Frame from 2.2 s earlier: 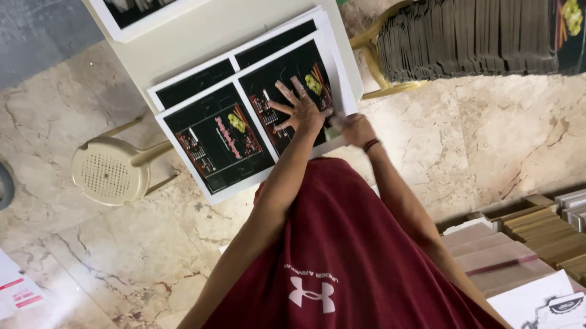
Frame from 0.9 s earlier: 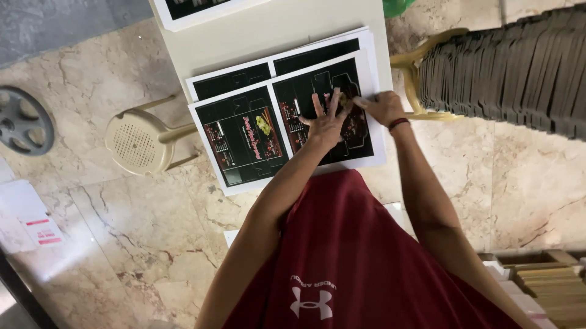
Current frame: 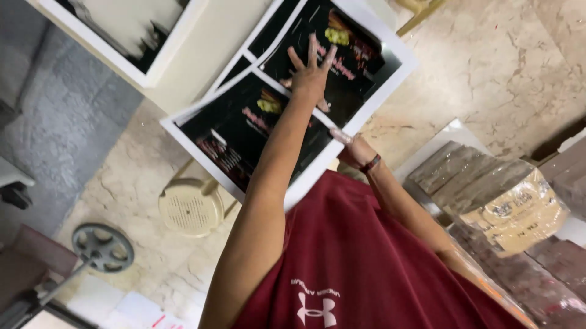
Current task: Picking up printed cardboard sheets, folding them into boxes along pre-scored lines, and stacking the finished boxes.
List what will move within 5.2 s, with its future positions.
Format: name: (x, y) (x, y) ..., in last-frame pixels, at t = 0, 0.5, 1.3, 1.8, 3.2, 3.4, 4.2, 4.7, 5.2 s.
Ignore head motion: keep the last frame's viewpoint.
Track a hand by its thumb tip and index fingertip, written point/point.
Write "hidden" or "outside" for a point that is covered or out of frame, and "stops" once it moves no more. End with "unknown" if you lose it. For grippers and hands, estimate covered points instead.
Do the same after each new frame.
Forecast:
printed cardboard sheets with white border frame: (291, 97) (302, 110) (305, 109) (300, 109) (296, 114) stops
left hand: (322, 102)/(332, 45) (346, 111)/(354, 59) (367, 90)/(355, 40) (344, 95)/(358, 43) (239, 125)/(224, 109) (262, 157)/(245, 121) (315, 164)/(291, 127) (302, 154)/(295, 119) (297, 166)/(313, 145)
right hand: (330, 132)/(330, 132) (353, 103)/(361, 118) (362, 94)/(360, 108) (360, 92)/(359, 97) (296, 181)/(299, 180) (293, 191)/(296, 190) (313, 167)/(315, 172) (319, 159)/(319, 167) (301, 159)/(309, 159)

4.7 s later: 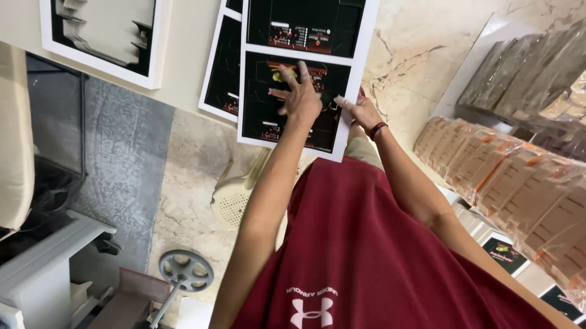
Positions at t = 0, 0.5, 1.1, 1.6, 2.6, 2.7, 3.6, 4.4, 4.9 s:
printed cardboard sheets with white border frame: (299, 55) (297, 59) (296, 56) (307, 57) (296, 50) (287, 59) (281, 57) (273, 52) (285, 60)
left hand: (318, 100)/(298, 64) (317, 114)/(327, 84) (312, 117)/(325, 89) (276, 47)/(241, 25) (295, 117)/(297, 116) (325, 121)/(312, 101) outside (344, 44)/outside (354, 37)/outside
right hand: (339, 99)/(342, 108) (318, 102)/(328, 102) (318, 103)/(323, 97) (353, 50)/(361, 65) outside outside outside (342, 43)/(348, 69) (353, 41)/(375, 59)

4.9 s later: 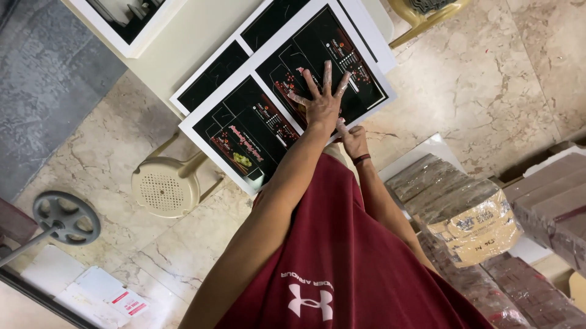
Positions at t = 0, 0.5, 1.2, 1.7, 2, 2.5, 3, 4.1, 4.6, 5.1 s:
printed cardboard sheets with white border frame: (277, 105) (279, 106) (276, 97) (279, 101) (284, 104) (283, 101) (293, 102) (282, 98) (286, 105) (274, 100)
black die-cut box blanks: hidden hidden hidden hidden hidden hidden (325, 53) outside outside outside
left hand: (338, 121)/(347, 73) (320, 112)/(350, 94) (313, 99)/(340, 79) (313, 103)/(336, 79) (317, 104)/(332, 82) (366, 115)/(363, 98) (368, 112)/(364, 101) (369, 109)/(360, 80) (283, 137)/(258, 137) (256, 190)/(239, 193)
right hand: (336, 121)/(345, 144) (332, 113)/(333, 125) (318, 108)/(330, 116) (330, 111)/(333, 123) (386, 64)/(385, 66) (435, 66)/(400, 59) (373, 79)/(366, 87) outside outside outside

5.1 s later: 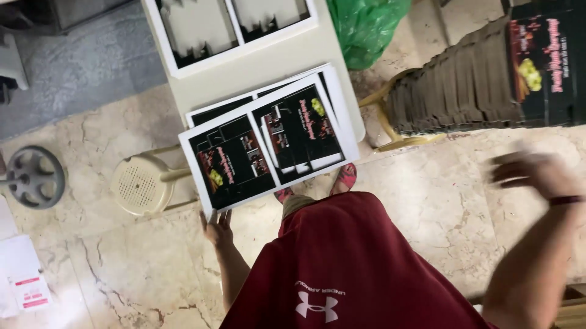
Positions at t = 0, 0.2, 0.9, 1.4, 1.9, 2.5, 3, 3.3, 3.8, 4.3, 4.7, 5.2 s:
printed cardboard sheets with white border frame: (264, 149) (267, 147) (264, 144) (260, 138) (264, 142) (274, 137) (275, 140) (270, 139) (275, 139) (279, 139) (274, 140) (270, 139)
left hand: (215, 212)/(201, 210) (208, 204)/(197, 199) (206, 196)/(194, 186) (193, 200)/(181, 187) (268, 173)/(240, 148) (246, 173)/(260, 152) (242, 176)/(269, 156) (243, 169)/(267, 157) (247, 170)/(270, 159) (248, 178)/(269, 159) (249, 175)/(269, 159) (216, 170)/(194, 154)
right hand: (519, 145)/(491, 164) (348, 175)/(347, 180) (272, 173)/(276, 173) (278, 188)/(275, 178) (275, 187)/(272, 182) (274, 173)/(274, 185) (251, 184)/(251, 197) (243, 186)/(243, 194) (248, 184)/(244, 199) (243, 185)/(246, 198) (233, 186)/(238, 186) (331, 177)/(339, 180)

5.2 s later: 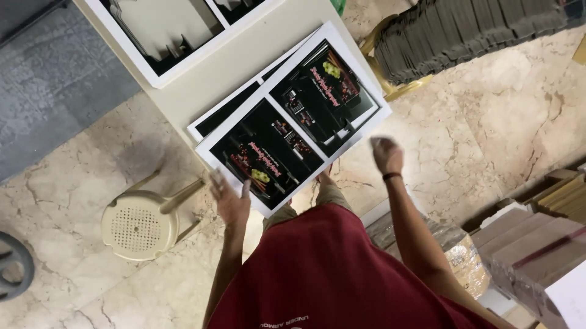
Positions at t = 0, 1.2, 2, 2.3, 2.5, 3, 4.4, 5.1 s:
printed cardboard sheets with white border frame: (297, 126) (295, 131) (290, 125) (238, 52) outside outside (204, 5) (204, 5)
black die-cut box blanks: hidden hidden (261, 155) (270, 158) (270, 158) (270, 158) (277, 155) outside
left hand: (250, 178)/(221, 169) (247, 187)/(224, 192) (240, 173)/(221, 178) (179, 117)/(160, 120) (126, 52)/(100, 58) (170, 76)/(148, 34) (265, 177)/(250, 173) outside
right hand: (364, 146)/(370, 147) (365, 99)/(370, 87) (365, 92)/(374, 88) (334, 4)/outside outside (277, 3)/outside (310, 134)/(305, 126) outside

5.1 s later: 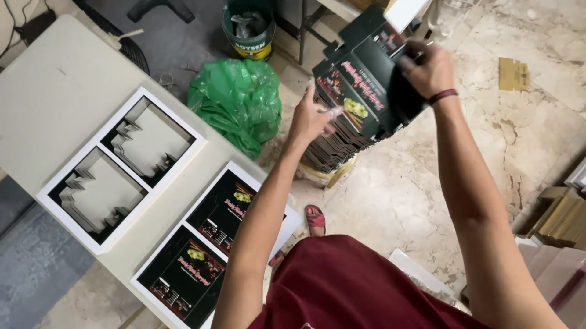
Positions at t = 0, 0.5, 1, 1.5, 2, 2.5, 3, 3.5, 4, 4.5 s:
black die-cut box blanks: (371, 82) (363, 92) stops
stack of printed cardboard sheets: (218, 254) (218, 254) (208, 247) (207, 245) stops
left hand: (340, 108)/(305, 75) (215, 258)/(195, 259) (188, 323)/(177, 326) (158, 312)/(143, 317) (207, 196)/(198, 184) (148, 250)/(137, 248) (127, 271)/(126, 273) (172, 317)/(166, 319) stops
right hand: (401, 62)/(409, 40) (318, 162)/(316, 156) (277, 217)/(286, 208) (285, 216)/(290, 208) (284, 216)/(291, 215) (284, 213)/(289, 205) (283, 209)/(289, 205) (279, 206)/(286, 205) stops

